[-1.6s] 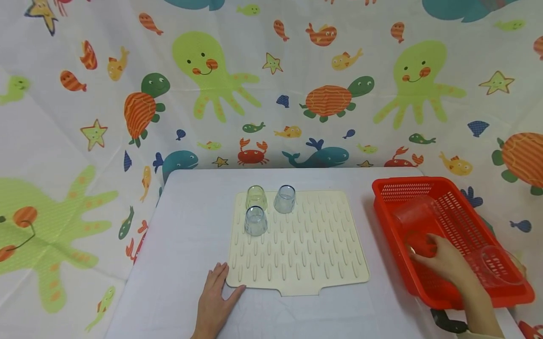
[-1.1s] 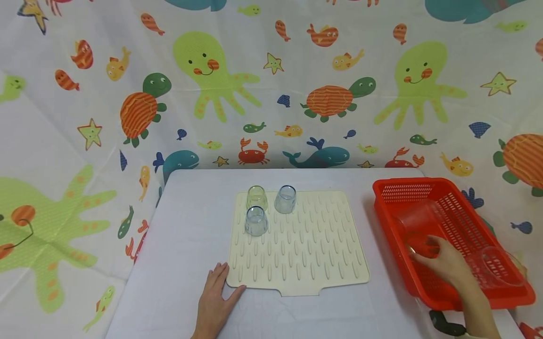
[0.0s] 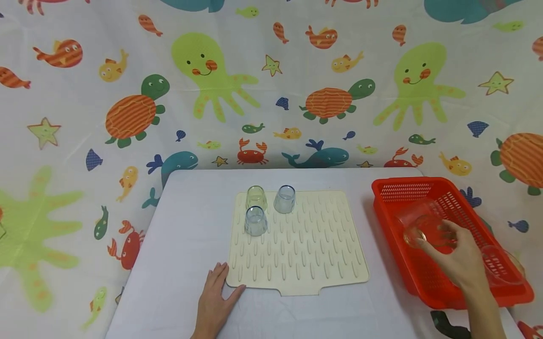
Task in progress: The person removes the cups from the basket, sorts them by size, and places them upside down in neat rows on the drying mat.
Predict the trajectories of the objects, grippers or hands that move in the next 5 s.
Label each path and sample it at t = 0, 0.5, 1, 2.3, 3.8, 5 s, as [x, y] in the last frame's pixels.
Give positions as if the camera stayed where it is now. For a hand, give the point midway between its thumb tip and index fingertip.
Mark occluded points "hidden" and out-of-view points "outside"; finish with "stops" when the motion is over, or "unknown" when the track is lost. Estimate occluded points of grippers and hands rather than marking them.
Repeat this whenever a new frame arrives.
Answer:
small green-tinted glass: [425, 234] [419, 232] [402, 236] [347, 248] [320, 256] [302, 268]
left hand: [231, 278] [231, 278] [231, 278] [230, 277] [258, 267] [296, 270]
right hand: [427, 231] [420, 230] [401, 235] [342, 252] [315, 258] [297, 272]

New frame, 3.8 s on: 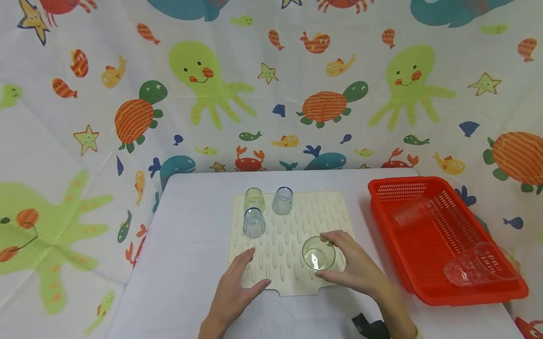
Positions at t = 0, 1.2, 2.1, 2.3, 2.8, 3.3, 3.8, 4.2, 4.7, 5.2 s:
small green-tinted glass: [318, 254] [300, 266] [299, 268] [298, 267] [296, 263] [298, 263] [302, 264] [301, 264] [300, 265] [299, 260]
left hand: [257, 266] [294, 268] [294, 272] [293, 271] [288, 266] [285, 266] [285, 272] [282, 268] [284, 274] [266, 280]
right hand: [313, 256] [295, 270] [295, 272] [297, 272] [296, 268] [301, 266] [303, 265] [303, 264] [301, 265] [300, 258]

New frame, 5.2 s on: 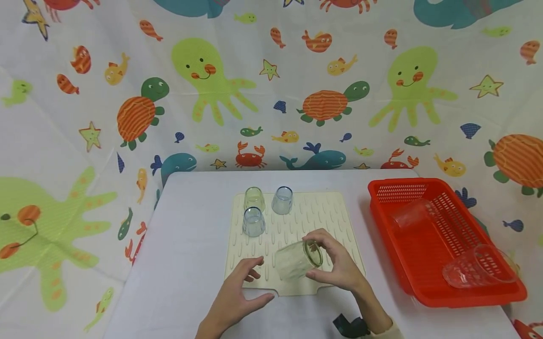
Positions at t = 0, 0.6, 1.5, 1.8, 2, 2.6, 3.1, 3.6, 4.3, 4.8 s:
small green-tinted glass: [298, 259] [305, 249] [299, 225] [293, 223] [290, 222] [288, 220] stops
left hand: [264, 278] [229, 283] stops
right hand: [299, 257] [302, 246] [295, 222] [289, 220] [285, 219] [281, 216] [279, 217] [280, 217] stops

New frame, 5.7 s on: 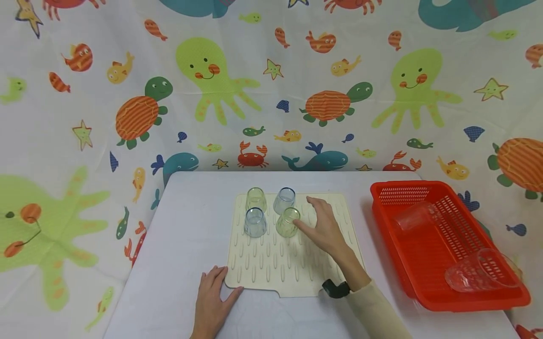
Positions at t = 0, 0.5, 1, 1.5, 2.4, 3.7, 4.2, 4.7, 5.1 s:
right hand: [296, 210] [311, 210] [344, 211] [386, 215] [470, 239] [500, 266] [504, 273] [503, 275] [501, 269]

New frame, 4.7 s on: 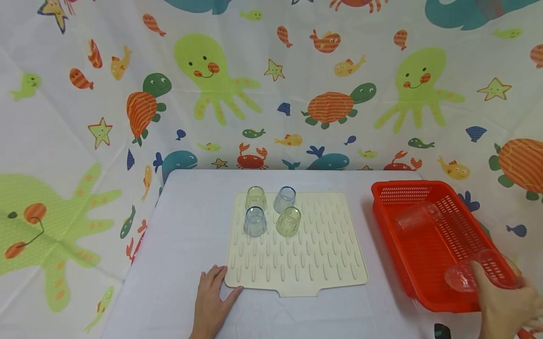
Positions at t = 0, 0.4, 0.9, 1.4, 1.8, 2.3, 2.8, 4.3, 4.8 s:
tall clear glass: [481, 271] [481, 269] [484, 253] [481, 241] [459, 232] [428, 230] [397, 233] [326, 252] [319, 255]
right hand: [503, 277] [501, 270] [505, 249] [505, 238] [476, 226] [438, 222] [397, 227] [320, 249] [314, 253]

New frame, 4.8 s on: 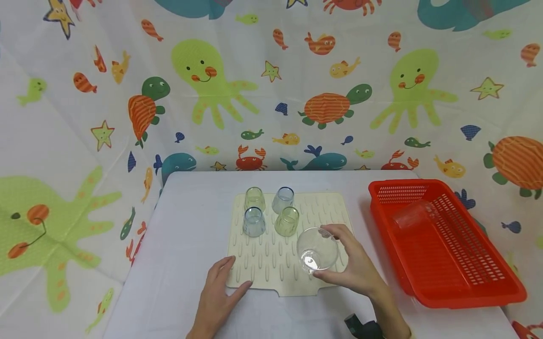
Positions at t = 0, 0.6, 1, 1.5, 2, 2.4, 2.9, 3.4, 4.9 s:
tall clear glass: [316, 251] [306, 258] [301, 264] [299, 266] [299, 267] [296, 267] [295, 257] [286, 255] [286, 263]
left hand: [237, 272] [274, 266] [288, 266] [291, 267] [292, 268] [293, 269] [291, 257] [276, 255] [267, 279]
right hand: [312, 250] [302, 257] [298, 263] [295, 266] [295, 267] [297, 266] [291, 264] [295, 265] [299, 250]

